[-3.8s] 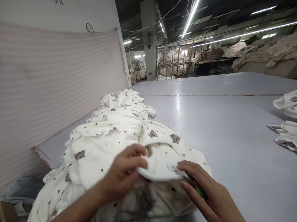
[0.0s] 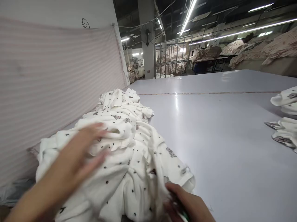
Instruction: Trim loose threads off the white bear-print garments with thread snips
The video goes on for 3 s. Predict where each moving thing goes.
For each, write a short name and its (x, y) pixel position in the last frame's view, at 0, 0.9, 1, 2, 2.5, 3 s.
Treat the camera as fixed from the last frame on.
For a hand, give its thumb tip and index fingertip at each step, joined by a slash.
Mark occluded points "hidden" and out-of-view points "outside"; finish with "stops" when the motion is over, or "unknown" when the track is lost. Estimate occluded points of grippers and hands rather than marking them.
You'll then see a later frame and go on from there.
green thread snips: hidden hidden (175, 185) (189, 192) (183, 191) (176, 190)
bunch of white bear-print garments: (120, 164) (103, 166) (102, 167) (115, 167) (108, 165) (105, 168)
left hand: (104, 157)/(108, 137) (145, 173)/(142, 175) (136, 167)/(141, 166) (95, 125)/(87, 131) (149, 188)/(151, 188) (126, 162)/(132, 157)

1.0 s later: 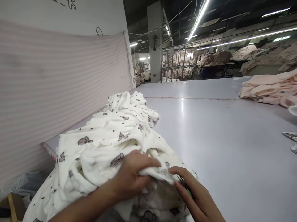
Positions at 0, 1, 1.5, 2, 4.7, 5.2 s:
green thread snips: (186, 187) (198, 198) (193, 196) (186, 193) hidden hidden
bunch of white bear-print garments: (116, 163) (126, 165) (120, 162) (117, 165) (118, 162) (119, 158)
left hand: (148, 165)/(153, 165) (109, 123)/(102, 129) (159, 189)/(161, 188) (137, 161)/(143, 156) (147, 198)/(149, 188) (140, 204)/(145, 186)
right hand: (175, 184)/(170, 179) (189, 189)/(188, 184) unknown

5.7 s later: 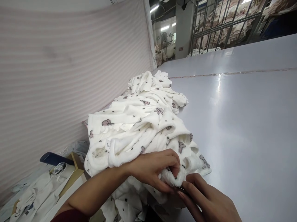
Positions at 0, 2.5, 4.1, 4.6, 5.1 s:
green thread snips: (189, 197) hidden (223, 173) (216, 172) (210, 171)
bunch of white bear-print garments: (143, 142) (146, 127) (138, 137) stops
left hand: (171, 195)/(177, 178) (176, 157)/(177, 163) (182, 161)/(182, 167) (186, 160)/(182, 165) (176, 157)/(178, 156)
right hand: (182, 193)/(181, 193) (197, 186)/(194, 178) (206, 165)/(205, 177) unknown

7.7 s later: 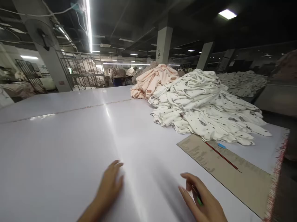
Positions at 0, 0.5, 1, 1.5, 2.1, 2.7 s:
red pencil: (223, 157) (228, 156) (246, 156) (235, 153) (234, 153) (249, 160)
left hand: (118, 176)/(121, 166) (190, 159)/(191, 153) (191, 160)/(191, 153) stops
right hand: (188, 189)/(187, 181) (228, 172)/(228, 168) (216, 161)/(217, 167) (212, 160)/(221, 172) (210, 160)/(221, 172) (223, 155)/(220, 162)

